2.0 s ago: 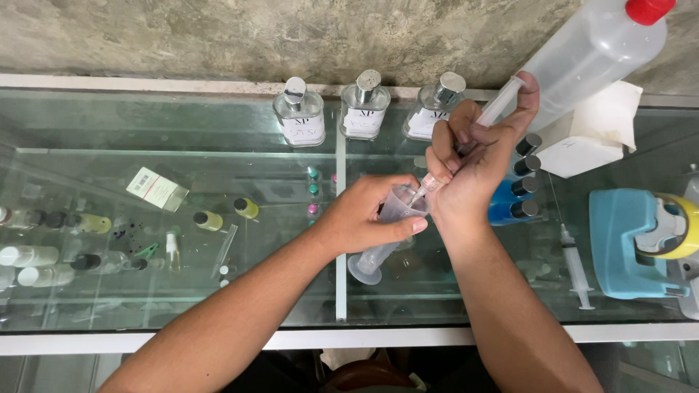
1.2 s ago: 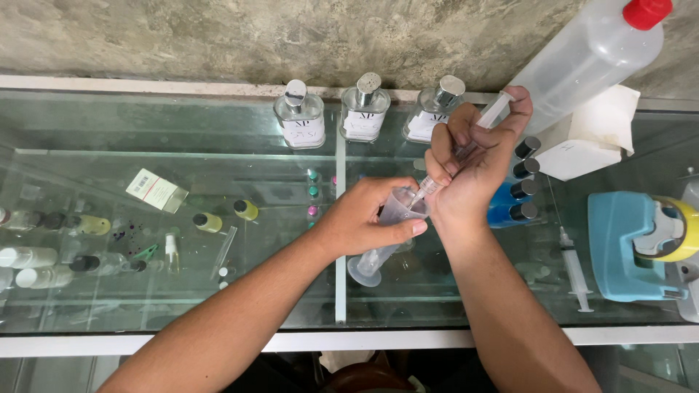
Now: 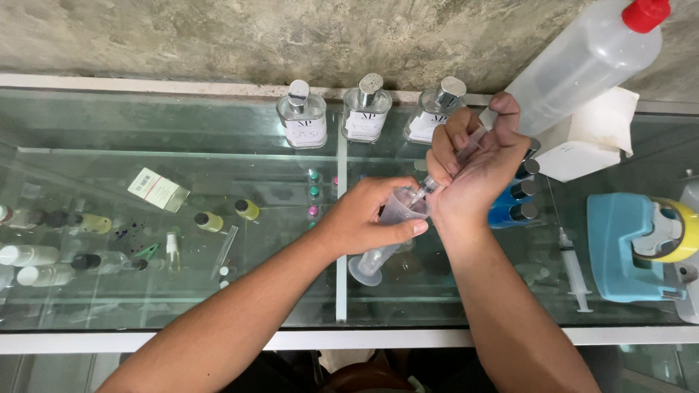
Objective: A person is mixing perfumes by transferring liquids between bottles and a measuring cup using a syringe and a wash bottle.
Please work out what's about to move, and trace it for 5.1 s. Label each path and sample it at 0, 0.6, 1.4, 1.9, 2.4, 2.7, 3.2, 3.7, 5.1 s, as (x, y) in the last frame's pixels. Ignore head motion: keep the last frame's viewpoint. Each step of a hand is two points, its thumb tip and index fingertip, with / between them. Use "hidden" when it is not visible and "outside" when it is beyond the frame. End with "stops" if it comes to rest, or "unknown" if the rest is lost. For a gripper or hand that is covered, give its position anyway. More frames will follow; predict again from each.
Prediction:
clear plastic measuring cup: (386, 235) (395, 196) (422, 189) stops
clear syringe with needle: (458, 159) (605, 137) (456, 245) (434, 240) stops
glass perfume bottle with white label: (303, 122) (303, 122) (303, 122) (303, 122) (313, 137) (358, 206) (383, 248) (378, 247) (381, 257)
left hand: (421, 220)/(416, 210) (426, 208)/(407, 168) (428, 222)/(421, 147) (303, 105)/(271, 79) (317, 120)/(306, 95) (356, 196)/(359, 168) (392, 231)/(406, 190) (390, 233)/(368, 222) (388, 279)/(381, 247)
right hand: (498, 123)/(498, 109) outside (450, 289)/(443, 281) (432, 298)/(427, 278) (322, 239)/(347, 176) (359, 235)/(379, 189) (384, 264)/(397, 224) (378, 264)/(393, 233) (382, 270)/(390, 243)

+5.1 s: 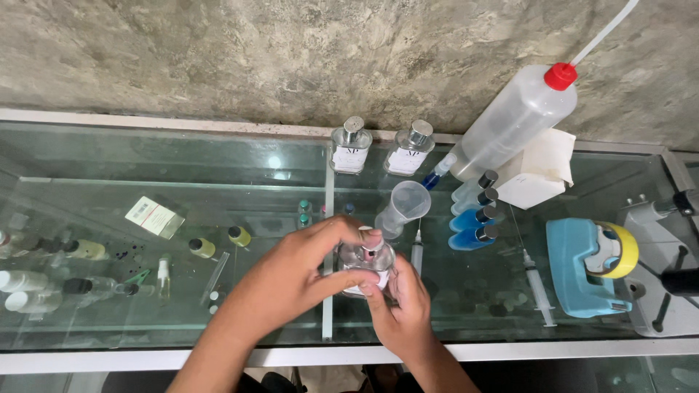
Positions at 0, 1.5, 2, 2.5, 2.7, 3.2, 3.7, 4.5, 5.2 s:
glass perfume bottle with white label: (366, 267) hidden (295, 145) stops
glass perfume bottle with white label: (351, 152) (351, 152) (353, 182) (365, 263) (367, 262) (363, 261) (355, 262) (355, 258) (356, 265)
silver spray cap with dip tube: (353, 129) (353, 129) (358, 182) (364, 239) (365, 236) (366, 239) (351, 245) (356, 245) (356, 249)
left hand: (371, 282)/(365, 256) (358, 159)/(364, 107) (346, 195)/(365, 170) (368, 270)/(390, 236) (362, 254)/(382, 223) (384, 258)/(370, 236) (380, 238)/(355, 239) (384, 242)/(351, 233) (380, 250)/(368, 233)
right hand: (368, 284)/(375, 260) (352, 287)/(345, 274) (357, 283)/(354, 266) (358, 274)/(381, 230) (351, 271)/(367, 238) (356, 268)/(371, 236) (354, 276)/(365, 237) (351, 273)/(367, 248) (344, 271)/(363, 248)

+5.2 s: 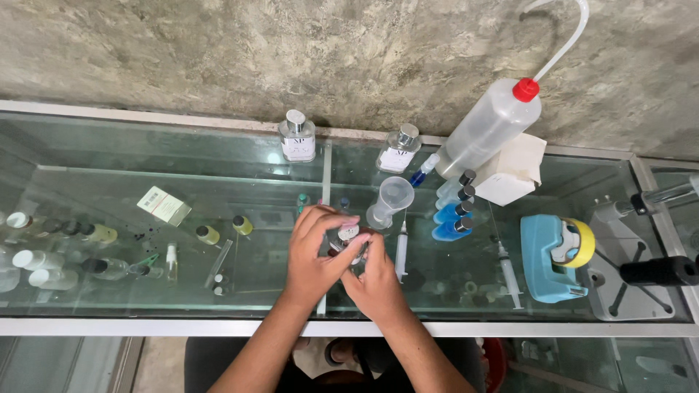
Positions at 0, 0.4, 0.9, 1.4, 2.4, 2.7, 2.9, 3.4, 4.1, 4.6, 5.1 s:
clear plastic measuring cup: (390, 202) (390, 202) (390, 202) (390, 202) (390, 202) (390, 202) (390, 202) (358, 174) stops
clear syringe with needle: (402, 252) (402, 252) (402, 252) (402, 252) (391, 260) (385, 261) (385, 261) (385, 261) (381, 267) stops
silver spray cap with dip tube: (347, 234) (356, 232) (346, 226) (261, 176) (313, 198) (306, 199) stops
left hand: (367, 235)/(357, 219) (359, 240)/(355, 220) (368, 230)/(349, 211) (258, 178)/(254, 163) (317, 207)/(311, 192) (311, 211)/(303, 191) (311, 218)/(299, 185) (298, 233)/(289, 199) (365, 278)/(340, 217) (362, 272)/(347, 230) (363, 274)/(348, 234)
right hand: (337, 256)/(354, 235) (338, 256)/(355, 229) (330, 259)/(355, 232) (405, 271)/(397, 252) (392, 280)/(376, 271) (409, 263)/(396, 243) (391, 236)/(416, 199) (347, 189)/(361, 174) (389, 272)/(372, 269) (390, 269)/(371, 268) (391, 270)/(376, 266)

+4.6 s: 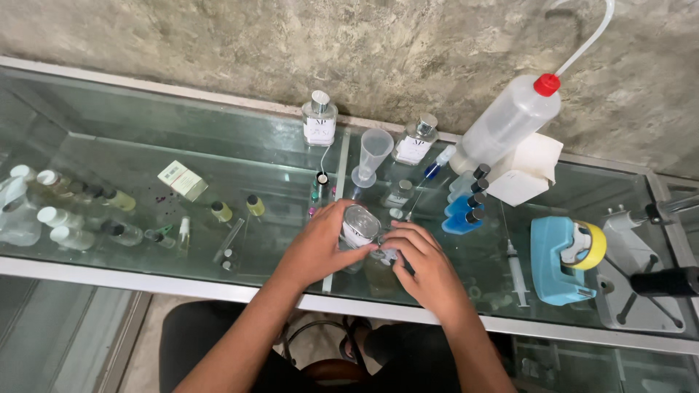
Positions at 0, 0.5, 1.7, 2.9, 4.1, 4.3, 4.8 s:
clear syringe with needle: (391, 247) (393, 249) (390, 251) (487, 135) (437, 143) stops
glass perfume bottle with white label: (359, 227) (359, 227) (360, 227) (397, 213) (394, 206) stops
left hand: (372, 251)/(360, 210) (373, 253)/(361, 213) (374, 247)/(362, 215) (402, 232)/(401, 202) (405, 228)/(400, 197) stops
right hand: (399, 252)/(381, 249) (400, 253)/(386, 247) (393, 254)/(381, 246) (527, 117)/(512, 115) (464, 120)/(449, 118) stops

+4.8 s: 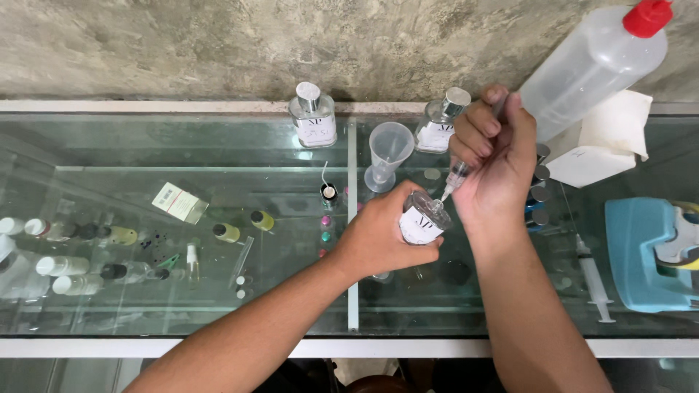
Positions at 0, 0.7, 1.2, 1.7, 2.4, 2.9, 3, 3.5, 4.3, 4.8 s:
clear syringe with needle: (477, 143) (482, 144) (522, 138) (547, 143) (550, 141) (536, 133) (535, 131) (555, 113) (539, 121) (541, 115)
right hand: (515, 98)/(494, 99) (525, 92)/(499, 92) (588, 90)/(556, 78) (680, 72)/(594, 103) outside/(594, 121) (639, 52)/(571, 126) (627, 55)/(571, 123) (634, 52)/(590, 67) (624, 28)/(587, 50) (630, 16)/(585, 46)

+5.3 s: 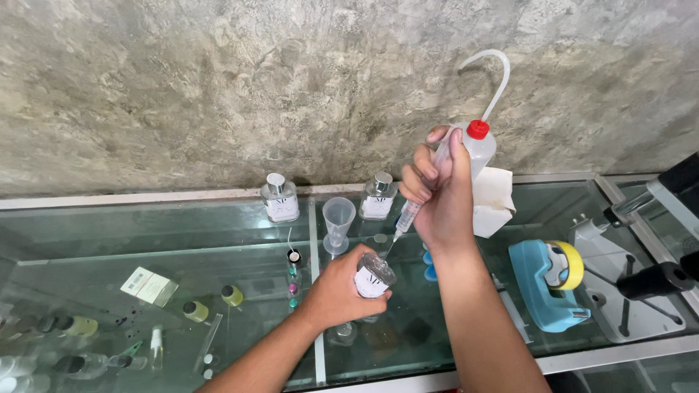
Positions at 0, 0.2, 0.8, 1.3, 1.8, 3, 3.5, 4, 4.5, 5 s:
clear syringe with needle: (425, 183) (424, 187) (419, 191) (429, 185) (465, 169) (410, 278) (397, 273) stops
glass perfume bottle with white label: (374, 277) (373, 277) (372, 277) (372, 275) (370, 275) (366, 283) stops
silver spray cap with dip tube: (294, 258) (294, 258) (294, 258) (294, 258) (294, 258) (294, 258) (294, 258) (293, 256) (286, 278) (287, 272)
left hand: (386, 298)/(377, 268) (386, 298)/(377, 268) (386, 297)/(376, 267) (386, 298)/(376, 269) (384, 296)/(374, 266) (390, 308)/(365, 273) (374, 311)/(354, 262) (304, 266)/(292, 252) (289, 284)/(289, 270) (292, 282)/(285, 266)
right hand: (456, 131)/(433, 144) (462, 124)/(432, 164) (444, 141)/(432, 169) (458, 141)/(442, 147) (517, 118)/(505, 126) (431, 306)/(421, 292) (409, 307)/(400, 287) (360, 306)/(372, 265) (360, 305)/(364, 273) (361, 305)/(366, 273)

